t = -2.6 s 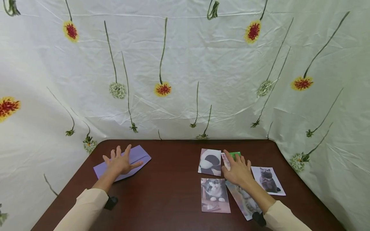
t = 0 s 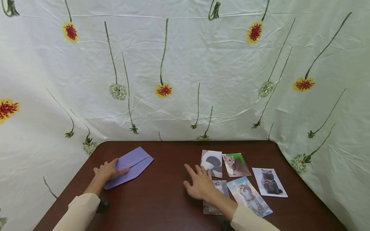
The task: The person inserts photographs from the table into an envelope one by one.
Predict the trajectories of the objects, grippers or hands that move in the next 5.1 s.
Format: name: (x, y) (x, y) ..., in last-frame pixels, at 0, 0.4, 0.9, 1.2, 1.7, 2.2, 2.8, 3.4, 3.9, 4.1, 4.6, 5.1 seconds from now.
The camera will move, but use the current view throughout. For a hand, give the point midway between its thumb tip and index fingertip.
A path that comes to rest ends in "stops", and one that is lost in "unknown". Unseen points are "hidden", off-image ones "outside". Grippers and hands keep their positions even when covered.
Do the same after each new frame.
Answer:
purple envelope: (127, 167) (128, 168) (133, 167) (139, 166) (152, 166) (165, 170) (172, 170) stops
left hand: (116, 163) (119, 164) (124, 162) (130, 162) (146, 162) (159, 164) (166, 165) stops
right hand: (178, 172) (181, 171) (189, 168) (194, 166) (201, 164) (212, 160) (231, 155) (254, 154) (268, 161) (272, 163) (276, 168) (273, 167)

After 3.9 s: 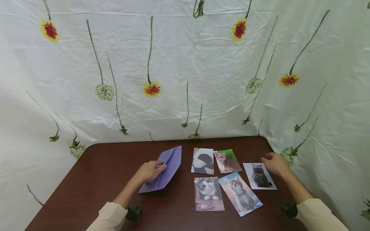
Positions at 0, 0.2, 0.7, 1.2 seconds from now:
right hand: (257, 156) (261, 158) (265, 163) (262, 162)

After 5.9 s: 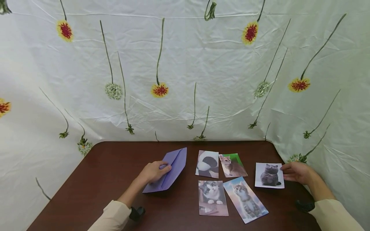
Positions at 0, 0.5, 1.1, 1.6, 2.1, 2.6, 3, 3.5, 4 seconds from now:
photo of dark cat on white background: (269, 175) (267, 173) (260, 166) (240, 160) (220, 155) (205, 153) (198, 158) (190, 163) (184, 164)
right hand: (272, 168) (270, 165) (262, 159) (241, 153) (223, 148) (209, 145) (202, 148) (193, 153) (187, 154)

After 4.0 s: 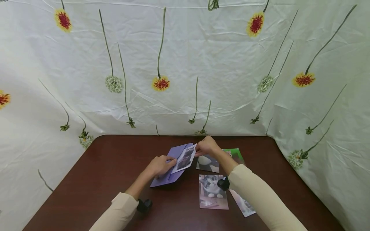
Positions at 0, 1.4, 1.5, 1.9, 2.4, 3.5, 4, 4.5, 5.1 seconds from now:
photo of dark cat on white background: (184, 158) (179, 161) stops
right hand: (188, 149) (177, 154) (177, 154) (175, 156) (174, 158) (193, 147) (205, 147) (216, 150) (228, 157)

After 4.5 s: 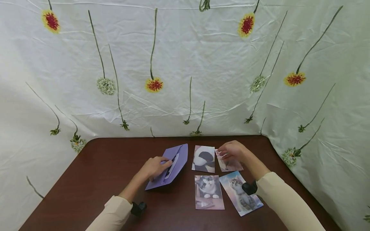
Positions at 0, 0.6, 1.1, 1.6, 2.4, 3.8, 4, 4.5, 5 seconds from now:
photo of tabby kitten on pastel blue background: (241, 193) (241, 193) (241, 193) (241, 193) (241, 193) (239, 191) (238, 190) (240, 191) (236, 186)
right hand: (211, 150) (223, 157) (227, 162) (229, 166) (230, 169) (230, 169) (230, 168) (231, 171) (232, 168)

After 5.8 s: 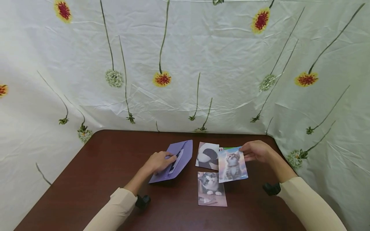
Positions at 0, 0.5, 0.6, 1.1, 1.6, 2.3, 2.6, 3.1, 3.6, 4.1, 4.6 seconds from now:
photo of tabby kitten on pastel blue background: (232, 164) (220, 155) (218, 154) (203, 150) (194, 154) (186, 158) (183, 158) (182, 158) (181, 158) (180, 159) (179, 160)
right hand: (231, 150) (221, 142) (219, 140) (206, 137) (197, 143) (191, 146) (186, 144) (183, 144) (182, 143) (180, 146) (179, 149)

